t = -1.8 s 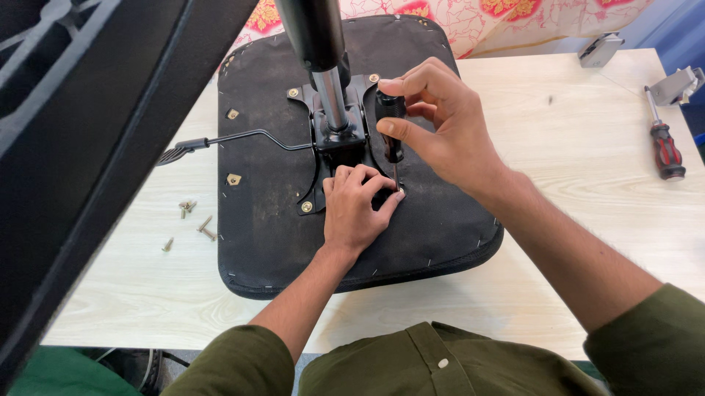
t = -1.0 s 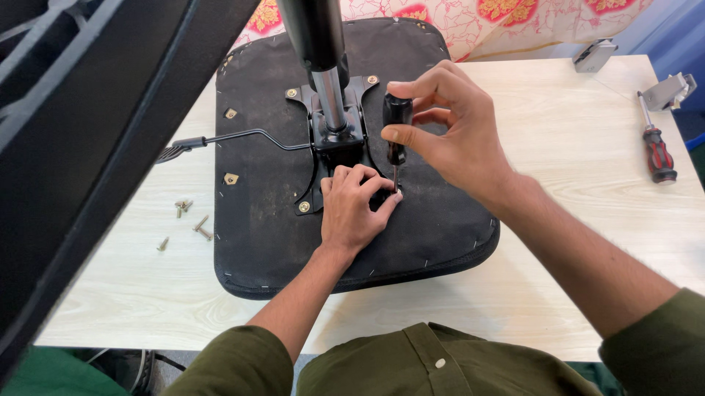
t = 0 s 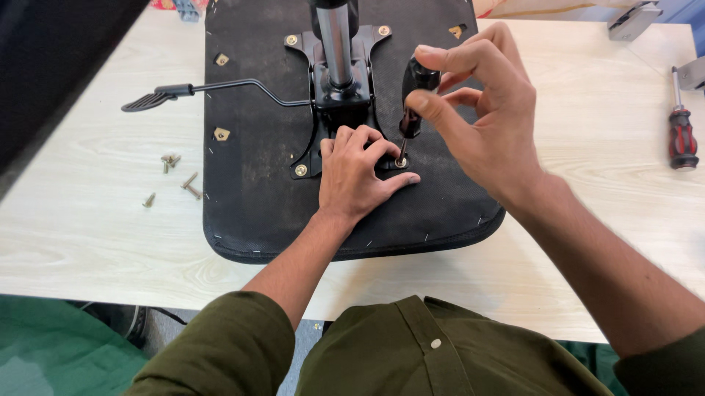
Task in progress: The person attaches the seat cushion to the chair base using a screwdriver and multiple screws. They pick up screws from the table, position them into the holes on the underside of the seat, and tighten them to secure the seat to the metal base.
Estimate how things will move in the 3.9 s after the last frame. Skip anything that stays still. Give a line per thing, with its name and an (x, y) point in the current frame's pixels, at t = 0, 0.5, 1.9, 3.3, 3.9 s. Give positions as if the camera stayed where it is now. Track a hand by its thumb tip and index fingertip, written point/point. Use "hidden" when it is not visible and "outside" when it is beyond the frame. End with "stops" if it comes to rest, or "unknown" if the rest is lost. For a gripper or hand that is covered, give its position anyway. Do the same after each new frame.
black-handled screwdriver: (415, 105) (439, 122) (441, 129) (426, 106) (435, 102)
left hand: (414, 181)/(393, 158) (414, 181)/(385, 172) (414, 179)/(385, 175) (409, 167)/(400, 160) (409, 167)/(400, 160)
right hand: (408, 95)/(420, 65) (448, 120)/(470, 94) (448, 135)/(473, 107) (421, 111)/(432, 84) (422, 100)/(446, 68)

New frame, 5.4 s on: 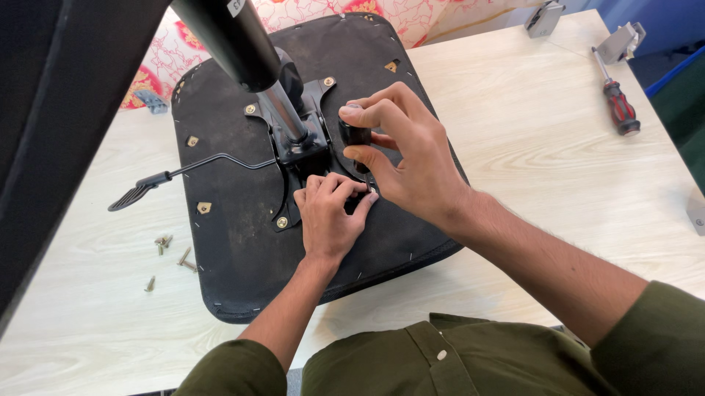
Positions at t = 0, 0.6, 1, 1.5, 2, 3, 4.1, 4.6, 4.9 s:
black-handled screwdriver: (357, 143) (385, 136) (393, 171) (404, 246) (355, 286) (289, 257) (294, 264) (301, 257) (253, 263)
long metal screw: (184, 256) (184, 256) (184, 256) (184, 256) (184, 256) hidden (200, 256) (176, 248) (212, 254)
left hand: (374, 198)/(365, 192) (358, 210)/(363, 192) (351, 233)/(359, 215) (335, 262)/(341, 255) (285, 301)/(296, 290) (181, 287)/(182, 271) (184, 270)/(184, 263) (178, 249)/(174, 248) (215, 260)/(219, 255)
right hand: (350, 147)/(346, 118) (369, 125)/(393, 87) (394, 125)/(395, 84) (344, 215)/(350, 196) (290, 263)/(299, 232) (274, 289)/(287, 237) (278, 304)/(298, 247) (282, 278)/(298, 253) (229, 281)/(242, 264)

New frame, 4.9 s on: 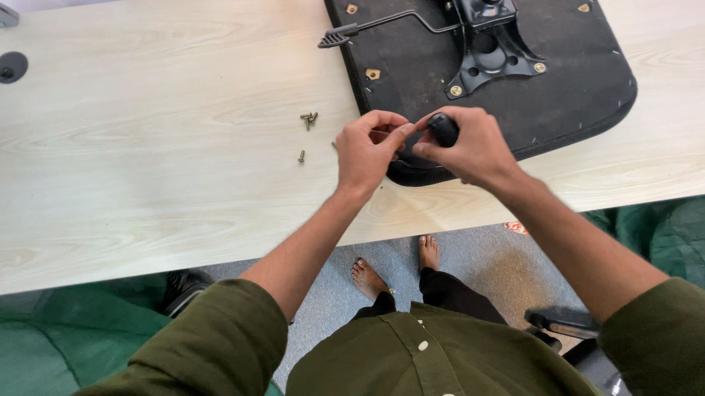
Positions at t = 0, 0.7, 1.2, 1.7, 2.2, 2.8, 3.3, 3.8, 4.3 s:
black-handled screwdriver: (444, 131) (507, 134) (522, 136) (458, 129) (412, 123) (387, 75) (394, 82) (407, 94) (404, 95)
long metal screw: (382, 132) (422, 135) (451, 137) (416, 133) (381, 130) (371, 93) (374, 97) (371, 106) hidden
left hand: (409, 126)/(405, 125) (483, 131)/(475, 133) (507, 134)/(493, 135) (438, 126)/(432, 128) (354, 119)/(349, 118) (354, 107)/(345, 78) (368, 115)/(356, 70) (369, 124)/(361, 78) (364, 108)/(361, 97)
right hand: (418, 149)/(423, 136) (483, 140)/(489, 133) (505, 145)/(508, 140) (438, 140)/(446, 131) (387, 137)/(393, 129) (373, 89)/(373, 80) (373, 90)/(377, 83) (362, 96)/(378, 91) (351, 91)/(378, 97)

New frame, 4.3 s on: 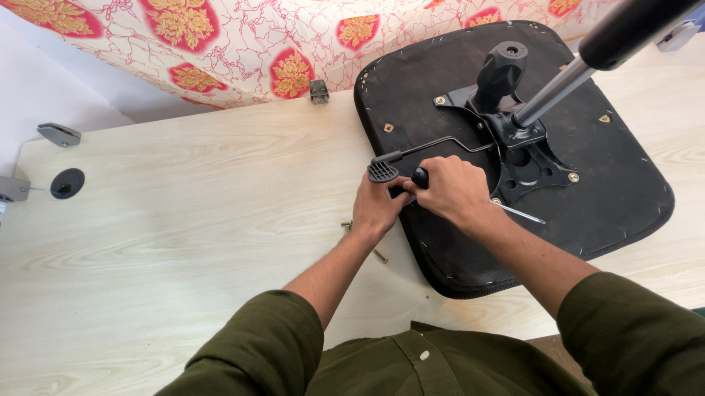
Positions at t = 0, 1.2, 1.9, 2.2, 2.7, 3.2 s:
black-handled screwdriver: (457, 190) (460, 195) (459, 195) (463, 200) (452, 130) (452, 126)
left hand: (413, 198)/(408, 186) (418, 189)/(406, 184) (419, 191)/(405, 181) (414, 187)/(409, 184) stops
right hand: (405, 187)/(429, 191) (430, 201)/(449, 212) (430, 202)/(448, 213) (426, 196)/(450, 211) (442, 127)/(463, 73) (437, 126)/(464, 85)

